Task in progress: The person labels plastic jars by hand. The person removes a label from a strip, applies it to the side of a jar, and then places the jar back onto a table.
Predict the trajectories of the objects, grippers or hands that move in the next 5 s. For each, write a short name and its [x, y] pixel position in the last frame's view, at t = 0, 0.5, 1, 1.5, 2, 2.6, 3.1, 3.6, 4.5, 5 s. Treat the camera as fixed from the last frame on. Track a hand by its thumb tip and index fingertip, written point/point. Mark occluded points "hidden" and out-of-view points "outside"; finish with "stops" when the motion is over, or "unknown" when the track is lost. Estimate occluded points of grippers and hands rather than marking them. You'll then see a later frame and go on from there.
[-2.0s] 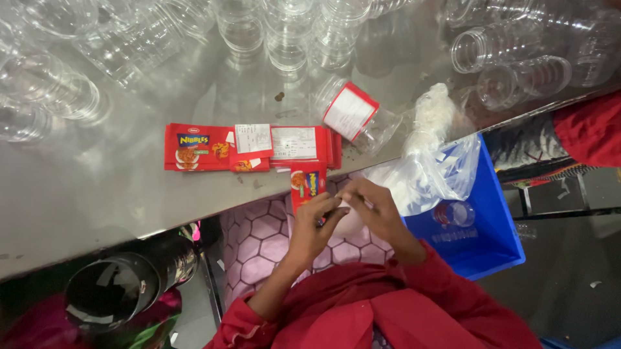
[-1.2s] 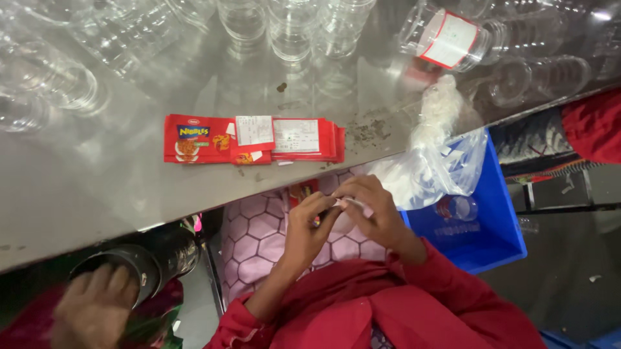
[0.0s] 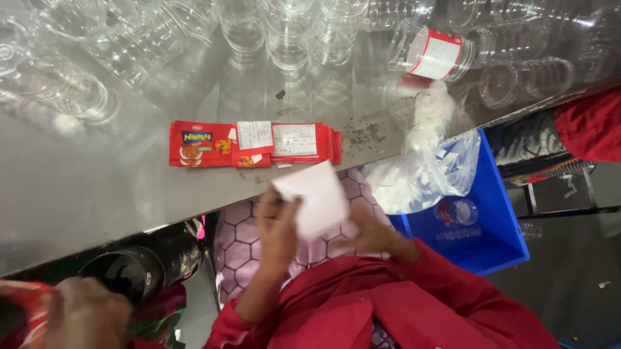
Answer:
clear plastic jar: [289, 39] [289, 39] [289, 39] [289, 39] [289, 39] [289, 39] [284, 138] [340, 247] [352, 246] [341, 197]
red Nibbles label: [312, 199] [280, 189] [304, 217] [336, 208] [360, 193] [356, 219] [368, 193] [399, 173] [347, 236] [336, 187]
left hand: [301, 202]/[298, 194] [317, 208]/[303, 182] [345, 214]/[346, 206] [355, 209]/[351, 203] [343, 199]/[345, 192] [320, 66]/[309, 18] [297, 173]/[252, 152] [335, 233]/[323, 197] [322, 245]/[321, 210] [332, 230]/[328, 210]
right hand: [354, 206]/[345, 184] [347, 212]/[344, 207] [346, 211]/[344, 202] [402, 194]/[405, 190] [479, 161]/[479, 158] [368, 214]/[360, 211] [391, 191]/[384, 187] [422, 172]/[417, 170] [370, 220]/[370, 212] [358, 223]/[372, 205]

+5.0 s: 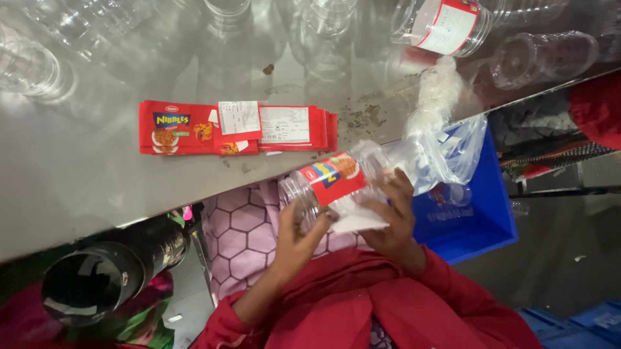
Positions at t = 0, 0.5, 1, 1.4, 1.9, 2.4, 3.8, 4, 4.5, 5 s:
clear plastic jar: [335, 182] [335, 190] [332, 185] [316, 178] [311, 188] [371, 55] stops
red Nibbles label: [333, 178] [334, 186] [330, 181] [312, 175] [318, 183] [360, 78] stops
red Nibbles label: hidden hidden hidden hidden hidden [390, 160] [331, 211] [301, 210] [274, 249] [303, 210]
left hand: [325, 218]/[321, 197] [344, 228]/[333, 201] [339, 222]/[333, 199] [316, 214]/[305, 190] [328, 227]/[318, 217] [303, 216]/[299, 195] [331, 213]/[327, 204] [331, 212]/[328, 207] [326, 212]/[325, 206] [281, 202]/[275, 188]
right hand: [353, 211]/[369, 194] [371, 205]/[371, 201] [366, 209]/[383, 185] [416, 223]/[420, 215] [359, 217]/[355, 193] [408, 112]/[414, 100] [378, 162]/[367, 172] [339, 206]/[338, 199] [341, 207]/[340, 199] [323, 224]/[312, 216]

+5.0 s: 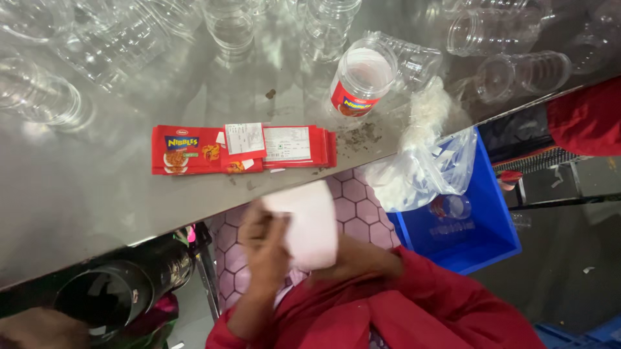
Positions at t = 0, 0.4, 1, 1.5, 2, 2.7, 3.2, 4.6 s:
clear plastic jar: [327, 32] [327, 32] [327, 32] [327, 32] [327, 32] [327, 32] [282, 126] [339, 249]
red Nibbles label: [306, 223] [297, 207] [310, 221] [331, 226] [339, 224] [388, 219] [390, 187] [338, 246]
left hand: [285, 215]/[279, 201] [269, 200]/[248, 178] [342, 212]/[343, 201] [359, 213]/[358, 209] [334, 203]/[342, 190] [334, 55]/[350, 8] [306, 153]/[270, 128] [315, 255]/[310, 216]
right hand: [326, 237]/[315, 229] [340, 207]/[346, 202] [347, 204]/[344, 200] [364, 210]/[368, 205] [450, 173]/[449, 156] [379, 208]/[373, 208] [397, 183]/[389, 174] [358, 224]/[353, 210]

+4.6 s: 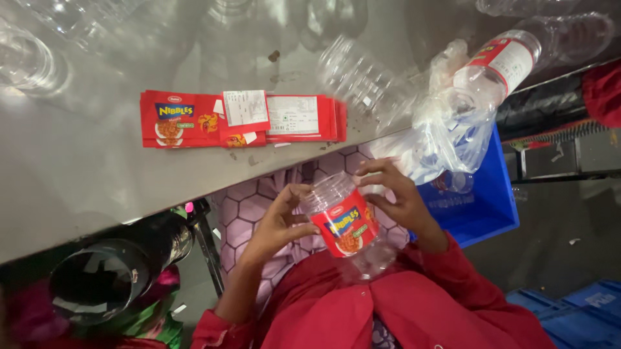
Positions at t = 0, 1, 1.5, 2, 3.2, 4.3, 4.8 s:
clear plastic jar: [495, 72] [495, 72] [506, 76] outside stops
clear plastic jar: [347, 228] [354, 193] outside stops
clear plastic jar: [364, 82] [364, 82] [364, 82] [380, 38] [387, 34] stops
red Nibbles label: [499, 62] [499, 62] [513, 65] outside stops
red Nibbles label: [346, 225] [339, 193] outside stops
red Nibbles label: hidden hidden [259, 120] [247, 117] [314, 144] [277, 132] [263, 170]
left hand: [320, 232]/[314, 193] [315, 214]/[316, 207] [303, 151]/[296, 121] [290, 145]/[300, 124] [347, 176]/[331, 152] [264, 134]/[256, 141] [225, 161]/[211, 148]
right hand: [366, 201]/[361, 186] [375, 212]/[387, 143] [462, 98]/[530, 93] [368, 83]/[398, 36] [360, 165]/[359, 163] [434, 122]/[415, 129] [320, 227]/[312, 213]

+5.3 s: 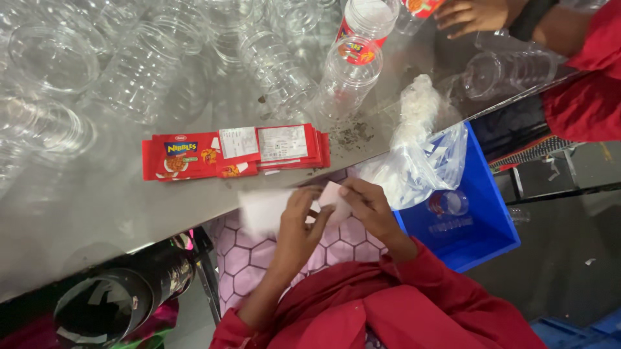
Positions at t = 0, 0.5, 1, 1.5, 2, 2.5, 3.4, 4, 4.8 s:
clear plastic jar: [277, 74] [277, 74] [277, 74] [277, 74] [274, 66] [302, 182] [337, 244] [321, 199] [491, 60]
red Nibbles label: [291, 207] [319, 196] [338, 204] [338, 214] [350, 230] [367, 224] [342, 242] [322, 197] [498, 41]
left hand: [329, 207]/[324, 191] [343, 206]/[342, 199] [355, 211]/[355, 203] [339, 187]/[342, 174] [284, 109]/[282, 75] [315, 197]/[265, 139] [317, 258]/[310, 211] [311, 227]/[313, 214] [289, 179]/[282, 148]
right hand: [341, 190]/[336, 196] [349, 191]/[346, 194] [363, 199]/[366, 196] [406, 192]/[398, 172] [361, 208]/[350, 208] [367, 204]/[357, 210] [354, 218]/[357, 214] [338, 224]/[344, 212] [428, 134]/[478, 112]

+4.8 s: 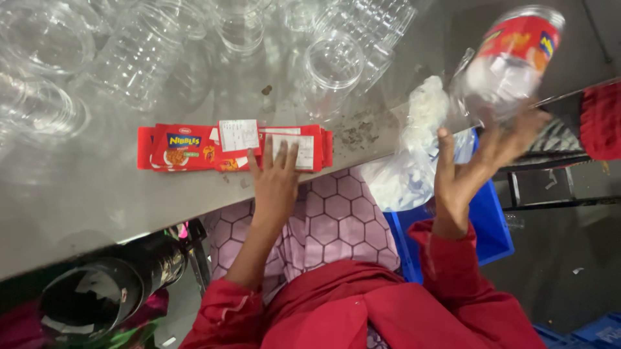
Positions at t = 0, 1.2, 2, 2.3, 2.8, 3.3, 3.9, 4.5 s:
clear plastic jar: [509, 66] outside hidden hidden hidden hidden hidden hidden
red Nibbles label: [517, 47] outside hidden hidden hidden hidden hidden hidden
red Nibbles label: [238, 147] [336, 146] [300, 182] [335, 212] [332, 222] [328, 205] [263, 184] [303, 201]
left hand: [295, 173]/[290, 141] [312, 182]/[301, 157] [335, 207]/[332, 203] [339, 211]/[335, 203] [343, 213]/[340, 206] [321, 209]/[318, 209] [328, 207]/[321, 185] [342, 211]/[341, 205]
right hand: [441, 136]/[494, 118] [406, 131]/[409, 126] [338, 202]/[336, 196] [381, 164]/[368, 172] [352, 200]/[354, 196] [372, 184]/[368, 165] [335, 203]/[343, 201] [345, 204]/[344, 202]

